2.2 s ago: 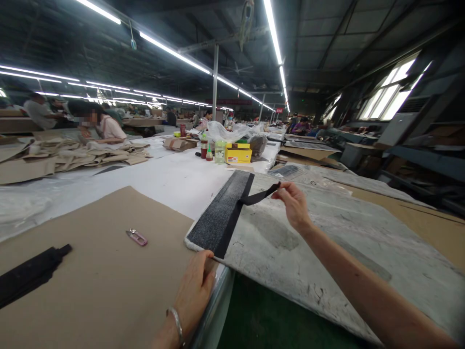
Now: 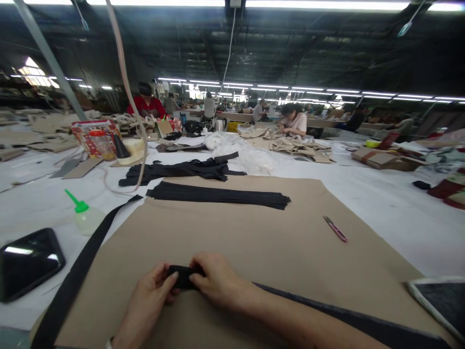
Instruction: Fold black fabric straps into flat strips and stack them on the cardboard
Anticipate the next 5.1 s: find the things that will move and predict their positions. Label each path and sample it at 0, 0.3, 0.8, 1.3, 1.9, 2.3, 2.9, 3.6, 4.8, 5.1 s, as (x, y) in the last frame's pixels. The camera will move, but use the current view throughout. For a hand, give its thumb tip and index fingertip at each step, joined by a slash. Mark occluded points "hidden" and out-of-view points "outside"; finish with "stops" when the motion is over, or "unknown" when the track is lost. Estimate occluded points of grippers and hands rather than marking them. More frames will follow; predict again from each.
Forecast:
black fabric strap: (305, 304) (282, 299) (273, 292) (269, 291) (262, 287) (266, 287) (288, 290) (290, 292) (307, 304) (305, 305)
left hand: (184, 271)/(181, 274) (163, 278)/(166, 264) (169, 299)/(173, 276) (166, 300)/(170, 274) (163, 299)/(169, 274) (160, 299)/(168, 275) (162, 289)/(179, 268) (157, 289)/(187, 271) (170, 291)/(203, 275) (148, 297)/(177, 274)
right hand: (194, 276)/(190, 275) (185, 275)/(181, 272) (183, 270)/(176, 268) (182, 273)/(172, 274) (180, 280)/(169, 273) (185, 283)/(171, 267) (191, 280)/(193, 281) (205, 286)/(199, 284) (238, 300)/(233, 297) (239, 299)/(230, 295)

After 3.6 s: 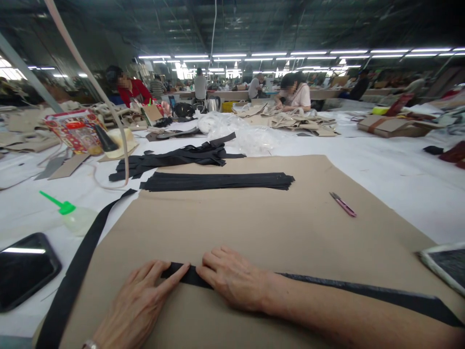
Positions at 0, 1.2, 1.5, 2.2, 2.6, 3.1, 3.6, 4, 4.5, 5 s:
black fabric strap: (302, 280) (316, 290) (312, 289) (292, 280) (284, 275) (272, 275) (266, 276) (256, 279) (262, 282) (267, 283)
left hand: (160, 284)/(189, 264) (172, 287)/(205, 267) (151, 294)/(179, 268) (172, 292)/(179, 261) (187, 283)/(195, 258) (185, 286)/(199, 263) (178, 287)/(211, 264) (177, 290)/(217, 268) (192, 285)/(224, 263) (230, 294)/(259, 274)
right hand: (209, 278)/(203, 276) (245, 289)/(240, 286) (246, 288)/(237, 285) (221, 281)/(216, 280) (218, 279)/(213, 277) (222, 272)/(223, 274) (244, 279)/(242, 278) (270, 282)/(268, 285) (289, 286)/(288, 291) (291, 288)/(290, 290)

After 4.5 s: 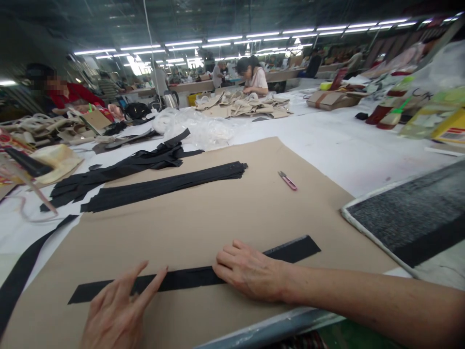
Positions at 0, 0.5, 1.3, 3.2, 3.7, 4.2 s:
black fabric strap: (205, 276) (208, 275) (205, 276) (247, 274) (245, 279) (208, 276)
left hand: (133, 301)/(166, 269) (173, 297)/(202, 269) (181, 291)/(216, 271) unknown
right hand: (226, 273)/(227, 277) (227, 274)/(230, 275) (255, 271)/(253, 270) (339, 269)/(324, 260) (306, 276)/(290, 251) (331, 274)/(311, 249)

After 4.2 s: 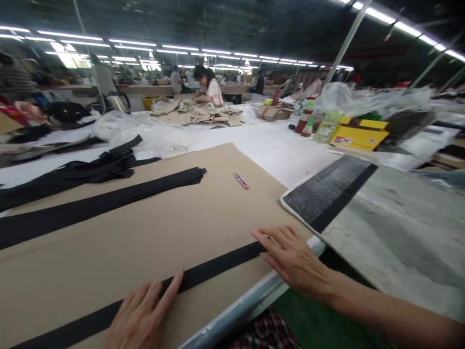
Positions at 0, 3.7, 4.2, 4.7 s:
black fabric strap: (156, 289) (100, 205) (175, 180) (175, 180)
right hand: (264, 252)/(250, 236) (182, 187)/(169, 164) (246, 205)/(240, 200) (324, 230)/(314, 221)

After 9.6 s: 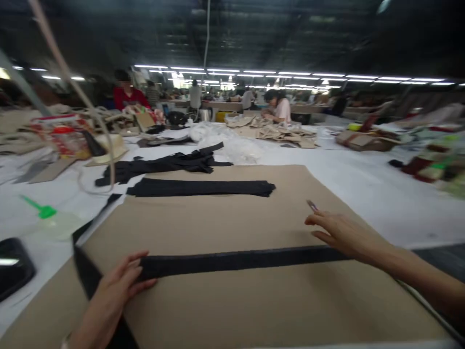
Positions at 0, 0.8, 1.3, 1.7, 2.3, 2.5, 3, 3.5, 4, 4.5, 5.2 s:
black fabric strap: (251, 259) (255, 256) (253, 256) (252, 256) (248, 256) (248, 256) (245, 255) (243, 254) (250, 255) stops
left hand: (144, 261)/(143, 254) (137, 290)/(147, 269) (140, 292)/(145, 271) (139, 290)/(143, 270) (138, 292)/(141, 270) (138, 293)/(140, 270) (132, 294)/(138, 271) (130, 292)/(138, 268) (131, 288)/(142, 271) (139, 282)/(153, 260) (136, 283)/(162, 260)
right hand: (310, 234)/(302, 230) (156, 264)/(153, 262) (157, 260)/(148, 262) (158, 261)/(145, 263) (154, 267)/(148, 268) (153, 268)/(149, 269) (152, 269)/(143, 267) (150, 268)/(139, 266) (163, 261)/(158, 264) (167, 266)/(169, 267) (190, 265)/(189, 265)

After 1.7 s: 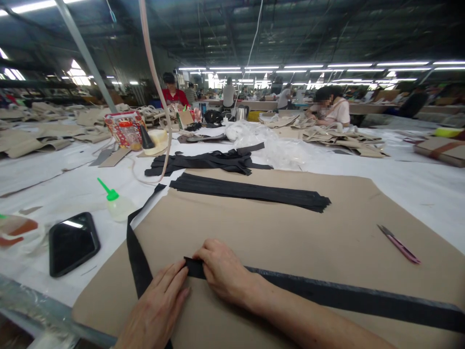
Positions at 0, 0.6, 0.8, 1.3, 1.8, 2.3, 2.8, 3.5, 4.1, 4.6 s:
black fabric strap: (323, 293) (318, 291) (317, 291) (314, 289) (311, 288) (320, 290) (319, 290) (315, 289) (312, 291) (317, 292)
left hand: (188, 290)/(191, 269) (187, 292)/(189, 268) (186, 292)/(188, 268) (180, 292)/(186, 268) (180, 289)/(187, 266) (180, 286)/(190, 270) (187, 280)/(200, 260) (185, 281)/(210, 264) stops
right hand: (206, 264)/(193, 262) (202, 269)/(195, 268) (201, 271)/(196, 270) (200, 272)/(192, 267) (200, 270)/(189, 265) (211, 266)/(206, 267) (215, 273)/(216, 273) (241, 280)/(238, 279) (274, 288)/(266, 286) (288, 292)/(281, 290)

